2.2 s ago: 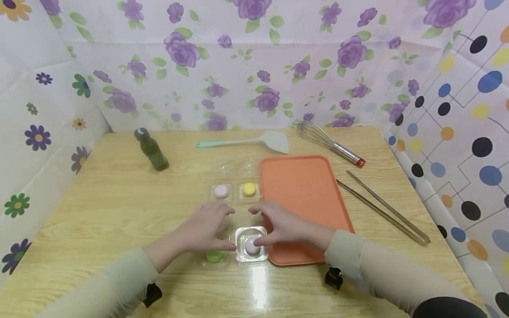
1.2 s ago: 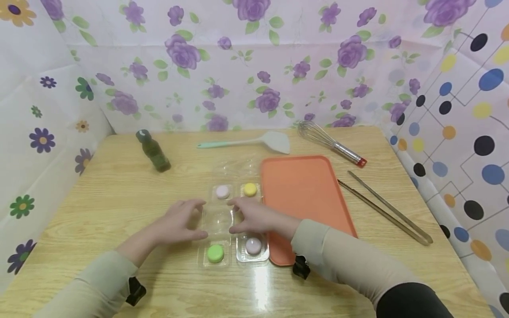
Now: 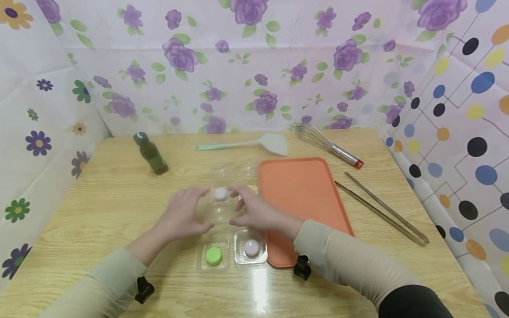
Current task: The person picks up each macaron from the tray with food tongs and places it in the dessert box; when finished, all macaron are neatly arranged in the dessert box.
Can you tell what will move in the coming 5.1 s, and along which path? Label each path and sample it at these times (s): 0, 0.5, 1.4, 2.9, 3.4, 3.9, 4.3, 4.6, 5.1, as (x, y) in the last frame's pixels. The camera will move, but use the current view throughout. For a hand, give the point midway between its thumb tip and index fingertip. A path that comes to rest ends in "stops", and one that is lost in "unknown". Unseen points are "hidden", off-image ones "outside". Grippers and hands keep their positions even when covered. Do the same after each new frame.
clear plastic dessert box lid: (219, 209) (218, 208) (219, 209) (211, 226) (211, 244) (212, 249) stops
left hand: (210, 206) (210, 204) (210, 209) (205, 226) (206, 242) (207, 250) stops
right hand: (227, 202) (222, 199) (223, 199) (219, 225) (218, 239) (218, 247) (218, 248) (219, 250) (220, 245)

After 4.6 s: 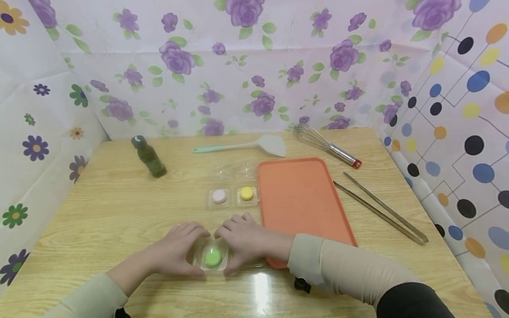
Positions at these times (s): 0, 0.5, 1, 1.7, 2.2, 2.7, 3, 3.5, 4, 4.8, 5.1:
left hand: (207, 252) (205, 250) (206, 249) (215, 220) (227, 194) (236, 171) (238, 164) stops
right hand: (218, 252) (218, 247) (218, 248) (229, 219) (248, 187) (259, 167) (258, 165) (254, 167) (255, 162) (252, 157) (251, 156)

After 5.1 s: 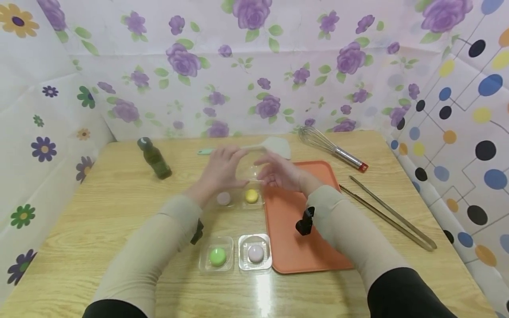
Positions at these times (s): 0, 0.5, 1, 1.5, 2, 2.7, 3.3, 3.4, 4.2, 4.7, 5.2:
clear plastic dessert box lid: (251, 166) (251, 171) (251, 173) (253, 176) (251, 183) (250, 192) (251, 195) stops
left hand: (244, 167) (245, 171) (247, 171) (246, 175) (245, 182) (243, 192) (243, 196) (243, 196) (241, 190) (223, 171) (217, 169)
right hand: (257, 159) (257, 163) (258, 167) (256, 173) (256, 181) (254, 192) (254, 195) (254, 194) (255, 192) (258, 187) (254, 177)

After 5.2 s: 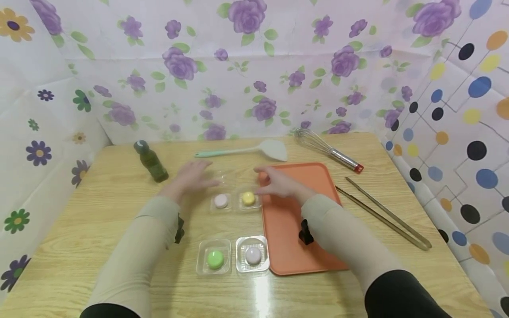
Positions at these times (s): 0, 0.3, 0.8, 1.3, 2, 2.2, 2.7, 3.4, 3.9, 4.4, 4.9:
clear plastic dessert box lid: (224, 178) (224, 178) (224, 178) (224, 170) (231, 167) (231, 169) (232, 173) (230, 181) stops
left hand: (214, 171) (215, 173) (216, 175) (216, 169) (224, 170) (225, 171) (226, 173) (227, 179) stops
right hand: (251, 179) (240, 174) (232, 177) (232, 170) (242, 167) (241, 167) (240, 171) (239, 174) (238, 167) stops

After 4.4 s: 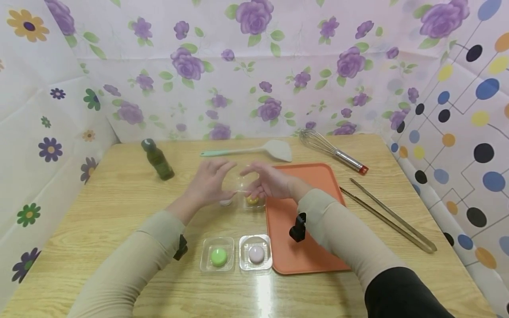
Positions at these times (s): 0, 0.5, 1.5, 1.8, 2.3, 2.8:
clear plastic dessert box lid: (234, 180) (233, 180) (230, 181) (227, 184) (223, 192) (224, 196)
left hand: (232, 178) (232, 177) (226, 178) (222, 183) (219, 190) (218, 194)
right hand: (243, 170) (241, 169) (235, 178) (230, 183) (227, 192) (227, 195)

